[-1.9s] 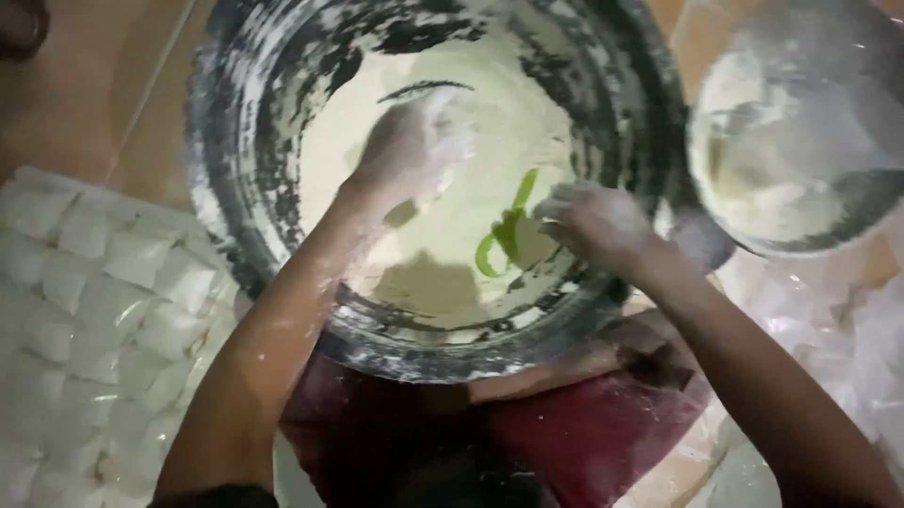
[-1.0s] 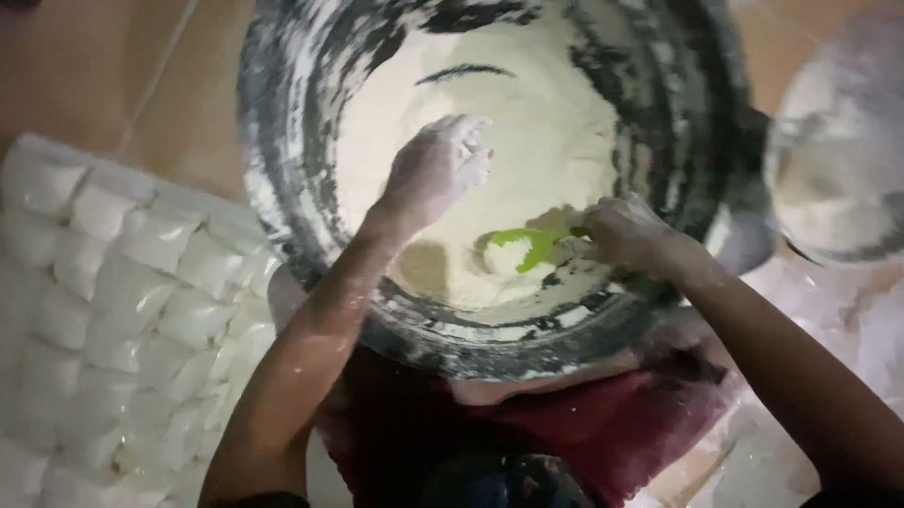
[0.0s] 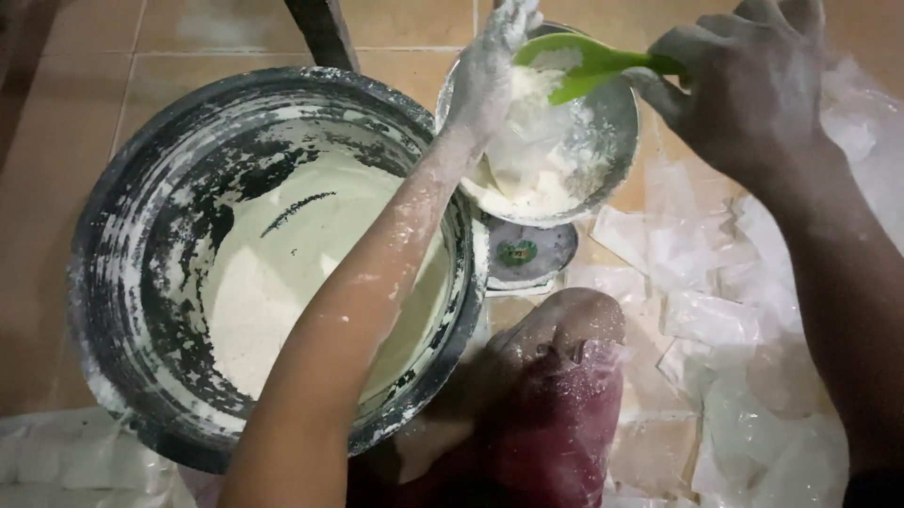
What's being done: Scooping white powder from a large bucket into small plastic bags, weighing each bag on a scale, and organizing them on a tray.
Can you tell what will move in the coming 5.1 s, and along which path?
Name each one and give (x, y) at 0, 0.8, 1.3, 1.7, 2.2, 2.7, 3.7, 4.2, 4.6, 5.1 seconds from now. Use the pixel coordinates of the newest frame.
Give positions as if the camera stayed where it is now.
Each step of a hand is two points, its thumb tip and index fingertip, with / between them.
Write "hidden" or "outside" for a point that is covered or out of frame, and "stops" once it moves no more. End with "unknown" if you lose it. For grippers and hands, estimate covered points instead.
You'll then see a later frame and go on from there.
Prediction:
green plastic scoop: (600, 63) (382, 286) (383, 378) stops
small clear plastic bag: (534, 134) (533, 140) (528, 133) (462, 124) (376, 208) (301, 403) hidden hidden hidden hidden
left hand: (511, 14)/outside (500, 83)/(507, 51) (493, 85)/(502, 85) (354, 79)/(377, 102) (286, 312)/(298, 278) outside outside (419, 494)/(398, 474) (576, 470)/(580, 457) (655, 474)/(658, 454)
right hand: (643, 65)/(669, 62) (417, 235)/(425, 205) (531, 155)/(544, 147) (454, 112)/(482, 99) (354, 253)/(331, 233) outside outside (599, 484)/(593, 480) (672, 505)/(689, 487) (680, 492)/(682, 490)

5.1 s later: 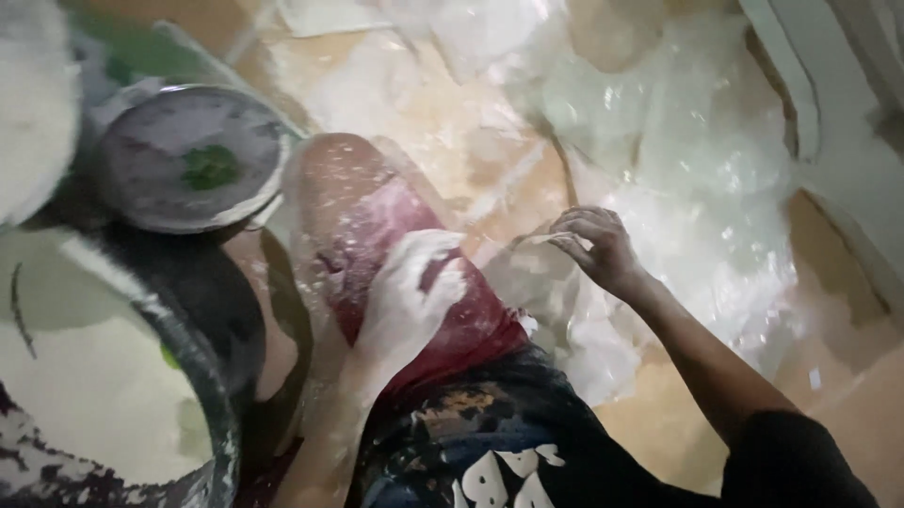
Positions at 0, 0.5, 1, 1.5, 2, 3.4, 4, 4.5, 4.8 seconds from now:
green plastic scoop: (169, 356) (169, 356) (169, 356) (169, 356) (169, 356) (169, 356) (217, 280) (162, 165) (235, 220)
small clear plastic bag: (530, 275) (386, 325) (3, 464) outside (7, 491) (75, 410) (57, 430) (39, 445) (30, 447)
left hand: (458, 267)/(456, 242) (352, 331)/(358, 310) (50, 490)/(12, 470) outside outside (71, 434)/(70, 432) (46, 452)/(57, 430) (19, 468)/(29, 447) (16, 473)/(19, 456)
right hand: (548, 240)/(551, 237) (336, 284)/(360, 287) outside (5, 503)/(58, 461) (54, 441)/(73, 419) (110, 402)/(87, 371) (211, 292)/(194, 270) (170, 155)/(176, 139) (220, 222)/(225, 212)

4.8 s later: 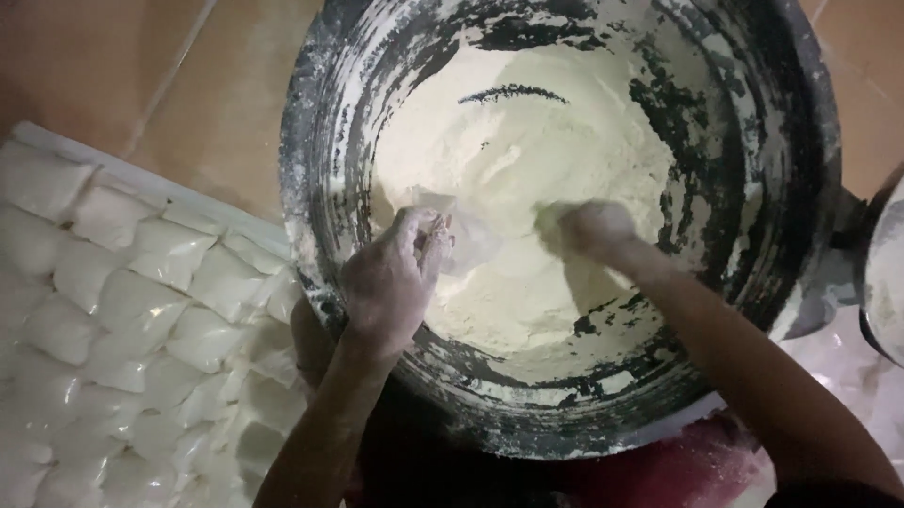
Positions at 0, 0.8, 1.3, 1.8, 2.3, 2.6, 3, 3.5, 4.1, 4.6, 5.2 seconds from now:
green plastic scoop: (554, 226) (557, 256) (621, 288) (623, 280) (626, 273) (627, 270) (514, 292) (637, 308) (618, 284) (602, 265) (599, 265)
small clear plastic bag: (463, 234) (474, 233) (505, 265) (514, 290) (512, 259) (512, 242) (513, 262) (514, 259) (518, 240) (521, 226) (511, 288)
left hand: (438, 235)/(427, 217) (467, 231)/(471, 224) (525, 266)/(515, 263) (534, 303)/(555, 286) (535, 270)/(542, 279) (508, 249)/(504, 253) (498, 258)/(503, 242) (503, 262)/(501, 273) (504, 235)/(517, 232) (511, 233)/(503, 238) (521, 275)/(506, 287)
right hand: (570, 228)/(570, 224) (557, 275)/(565, 271) (646, 321)/(648, 296) (552, 319)/(562, 332) (568, 281)/(569, 299) (673, 267)/(696, 277) (513, 287)/(518, 279) (675, 348)/(668, 315) (532, 258)/(538, 274) (642, 277)/(644, 269) (595, 317)/(597, 319)

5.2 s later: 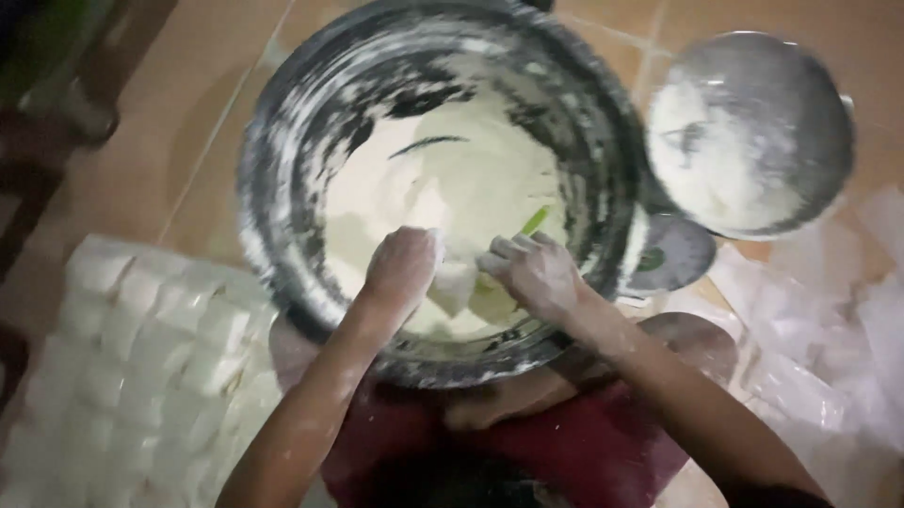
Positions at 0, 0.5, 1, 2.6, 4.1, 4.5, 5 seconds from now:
green plastic scoop: (518, 240) (518, 240) (518, 240) (509, 239) outside (643, 205) (563, 229)
small clear plastic bag: (452, 275) (708, 134) (730, 157) (764, 179) (771, 143) (788, 137) (751, 136)
left hand: (432, 244)/(425, 257) (779, 52)/(748, 79) (783, 95)/(758, 116) (423, 210)/(421, 194) outside outside (761, 100)/(785, 64)
right hand: (497, 266)/(501, 268) (832, 126)/(845, 130) (845, 154)/(852, 144) (524, 230)/(523, 223) outside (728, 216)/(708, 200) (757, 162)/(794, 119)

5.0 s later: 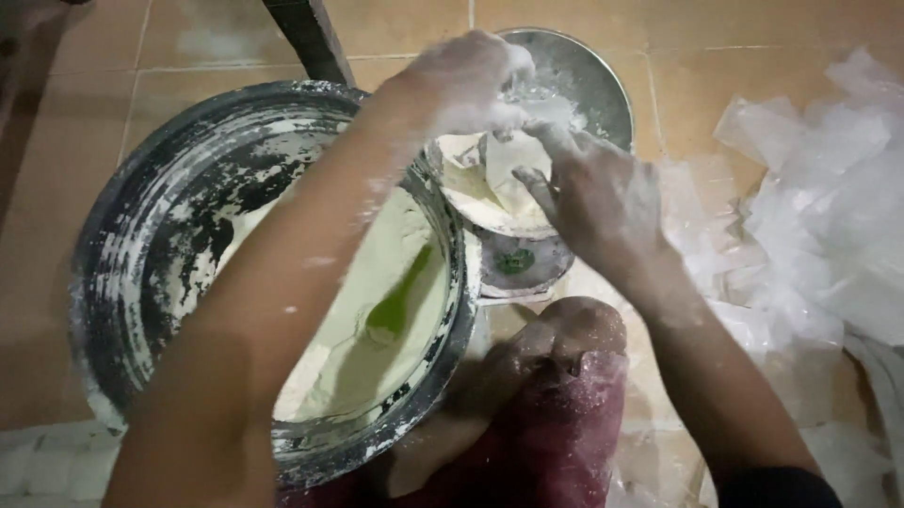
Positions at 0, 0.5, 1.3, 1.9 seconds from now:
small clear plastic bag: (520, 152) (525, 140) (334, 258) (235, 498)
left hand: (514, 119)/(520, 82) (500, 107)/(498, 110) (320, 287)/(339, 254) outside/(222, 482)
right hand: (529, 176)/(537, 130) (559, 145)/(580, 152) (333, 268)/(323, 253) (263, 487)/(239, 484)

